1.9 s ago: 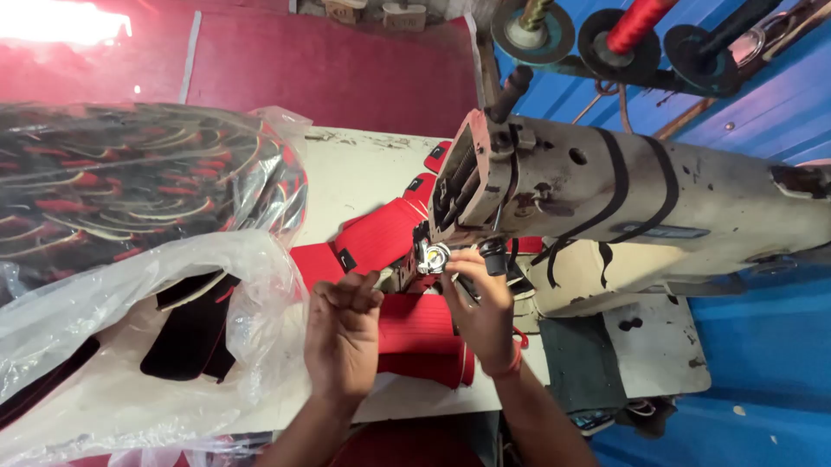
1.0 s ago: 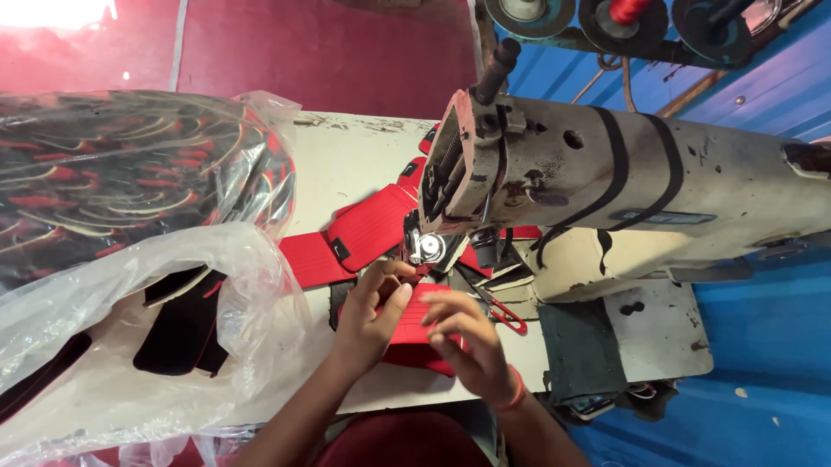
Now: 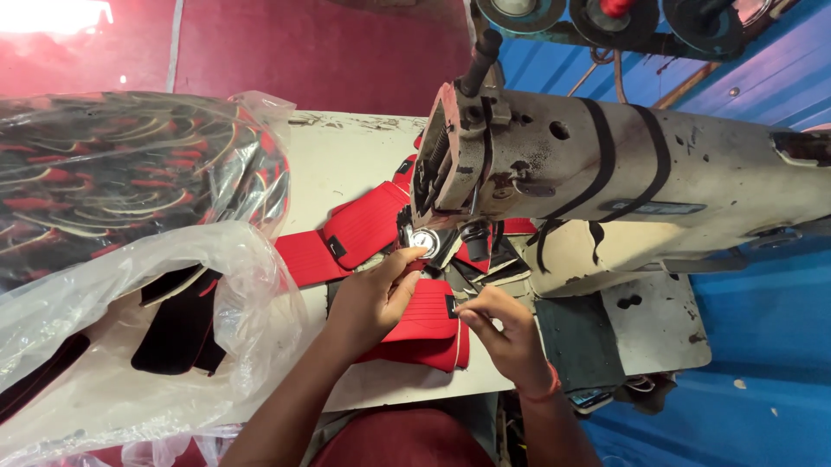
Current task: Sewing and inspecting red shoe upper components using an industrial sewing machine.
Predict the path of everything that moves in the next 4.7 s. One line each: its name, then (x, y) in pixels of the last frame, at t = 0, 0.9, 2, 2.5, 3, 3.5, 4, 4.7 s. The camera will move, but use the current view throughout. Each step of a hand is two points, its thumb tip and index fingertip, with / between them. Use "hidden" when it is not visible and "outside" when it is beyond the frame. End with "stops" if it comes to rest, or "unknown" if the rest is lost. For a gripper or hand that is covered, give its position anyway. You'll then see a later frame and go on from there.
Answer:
left hand: (416, 278)/(419, 248) (409, 254)/(376, 270) (424, 246)/(387, 204) (407, 270)/(403, 275) (404, 265)/(399, 272) (400, 271)/(398, 276) (414, 284)/(414, 268) (367, 254)/(360, 244)
right hand: (460, 315)/(459, 311) (432, 301)/(447, 314) (702, 284)/(732, 264) (785, 232)/(788, 211) unknown

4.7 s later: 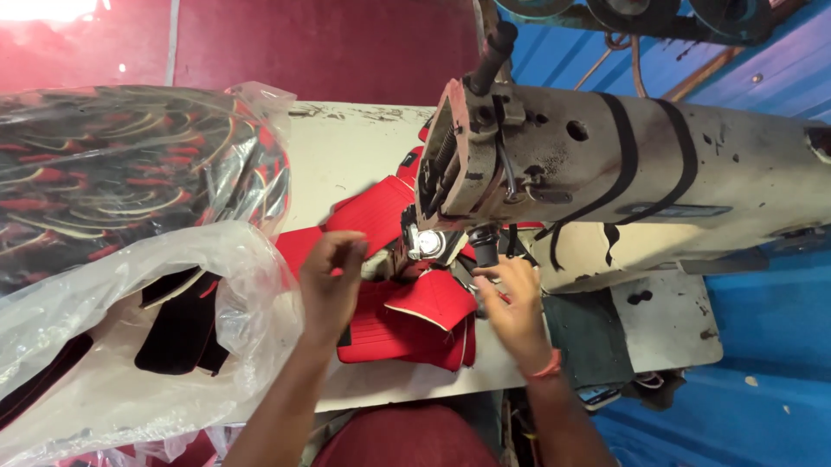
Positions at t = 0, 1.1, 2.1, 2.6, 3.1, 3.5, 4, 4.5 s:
red ribbed shoe upper with black logo tag: (432, 300) (429, 309) (403, 332) (400, 329) (394, 327) (401, 292) (421, 281) (423, 259)
left hand: (368, 252)/(361, 242) (412, 325)/(412, 307) (374, 324)/(370, 293) (369, 323)/(366, 292) (370, 324)/(373, 288) (385, 269)/(381, 246) (399, 292)/(393, 270) (394, 267)/(381, 239)
right hand: (475, 287)/(475, 276) (500, 289)/(494, 276) (451, 235)/(458, 251) (437, 247)/(428, 241) (425, 296)/(403, 282) (433, 276)/(429, 255) (418, 333)/(416, 277) (432, 311)/(423, 268)

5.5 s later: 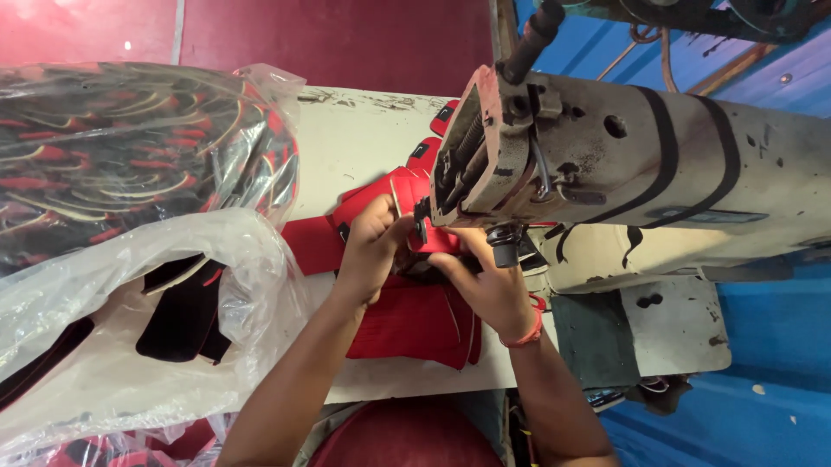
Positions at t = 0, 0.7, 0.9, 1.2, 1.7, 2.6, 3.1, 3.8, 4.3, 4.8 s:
red ribbed shoe upper with black logo tag: (428, 218) (434, 238) (433, 237) (433, 233) (428, 214) (430, 210) (431, 207) (388, 201) (384, 212) (383, 216)
left hand: (411, 216)/(412, 217) (410, 225)/(415, 236) (408, 222)/(411, 236) (410, 215)/(410, 233) (408, 201)/(417, 204) (413, 203)/(424, 202) (415, 200)/(417, 208) (394, 235)/(394, 225) (392, 249)/(394, 238) (388, 247)/(387, 240)
right hand: (440, 257)/(449, 232) (447, 257)/(450, 249) (446, 263)/(450, 254) (449, 253)/(451, 247) (445, 238)/(446, 232) unknown

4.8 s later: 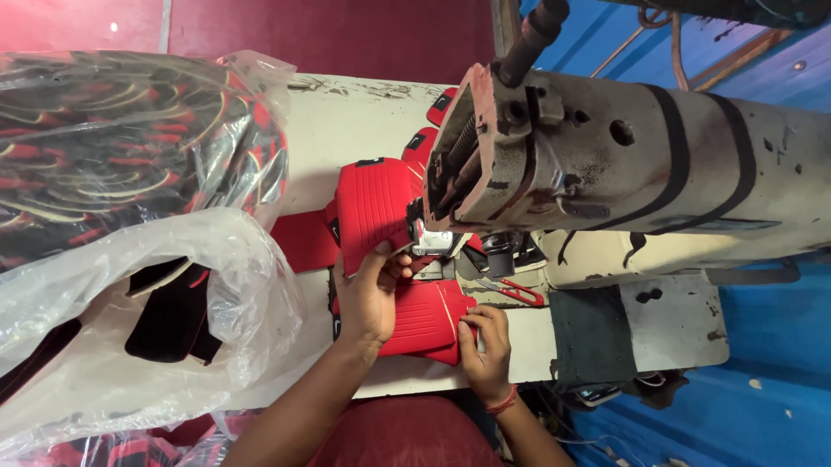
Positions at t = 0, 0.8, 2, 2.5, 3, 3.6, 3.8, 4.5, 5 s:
red ribbed shoe upper with black logo tag: (378, 214) (357, 264) (353, 210) (348, 207) (347, 208) (342, 191) (346, 285) (464, 287) (467, 287)
left hand: (382, 247)/(382, 239) (385, 287)/(371, 259) (380, 219)/(381, 210) (380, 215)/(372, 205) (377, 216)/(368, 205) (262, 199)/(285, 164) (242, 291)/(296, 268) (410, 264)/(406, 253) (402, 276)/(425, 255)
right hand: (462, 326)/(465, 319) (463, 324)/(465, 318) (463, 322)/(465, 316) (463, 321)/(465, 316) (463, 321)/(465, 316) (470, 324)/(472, 319) (479, 356)/(476, 331) (508, 317)/(533, 276) (509, 316)/(531, 276)

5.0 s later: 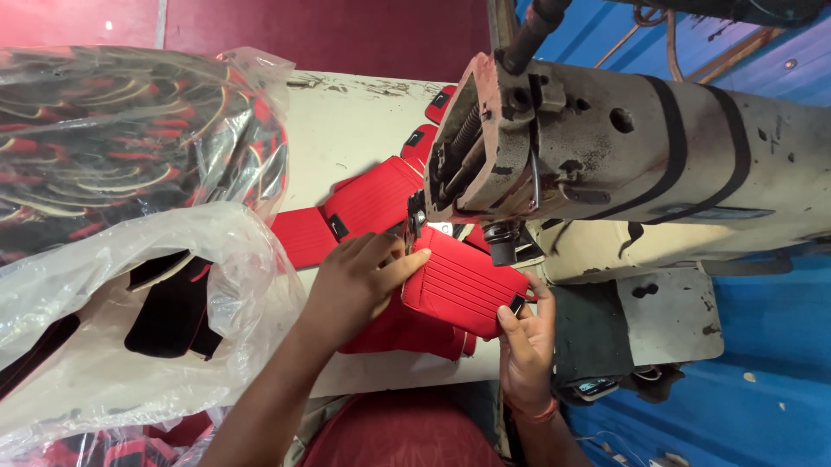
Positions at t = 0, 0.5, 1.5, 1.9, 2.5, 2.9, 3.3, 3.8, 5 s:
red ribbed shoe upper with black logo tag: (464, 283) (464, 280) (469, 276) (469, 270) (460, 245) (453, 239) (446, 228) (441, 220) (374, 203)
left hand: (399, 272)/(422, 251) (407, 258)/(414, 247) (408, 287)/(410, 271) (408, 273)/(409, 259) (405, 240)/(403, 231) (398, 225)/(400, 219) (397, 214)/(395, 206) (406, 198)/(400, 211) (384, 236)/(381, 225)
right hand: (505, 311)/(527, 272) (512, 303)/(516, 275) (513, 304)/(534, 265) (514, 289)/(534, 250) (511, 264)/(529, 226) (511, 250)/(530, 214) (510, 231)/(517, 193) (507, 227)/(505, 207) (410, 327)/(411, 306)

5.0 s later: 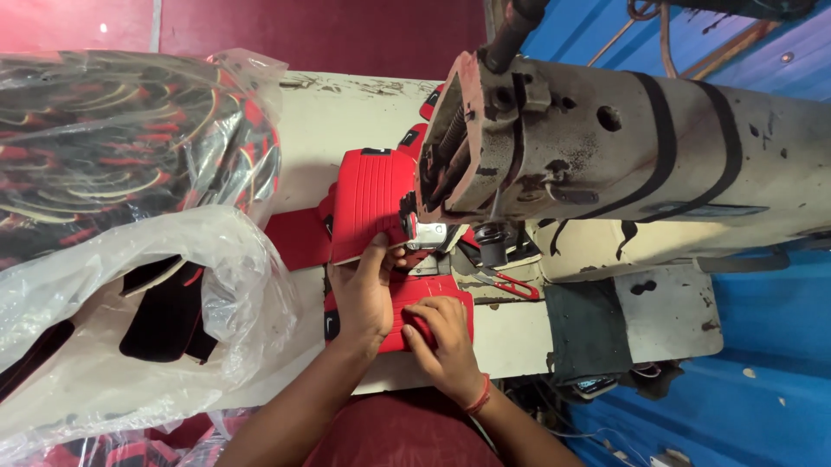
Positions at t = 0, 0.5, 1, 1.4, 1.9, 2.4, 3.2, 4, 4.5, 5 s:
red ribbed shoe upper with black logo tag: (371, 205) (365, 213) (377, 202) (346, 239) (358, 261) (355, 253) (343, 219) (347, 205) (337, 167) (365, 171)
left hand: (381, 239)/(379, 227) (391, 244)/(386, 232) (351, 221)/(375, 215) (361, 263)/(358, 228) (362, 281)/(358, 259) (364, 268)/(351, 248) (360, 230)/(352, 220) (366, 217)/(354, 201) (375, 189)/(371, 180) (362, 183)/(364, 185)
right hand: (408, 330)/(410, 308) (688, 281)/(709, 274) outside (556, 330)/(566, 304) (426, 319)/(430, 298) (439, 305)/(436, 282) (679, 266)/(711, 257) outside unknown

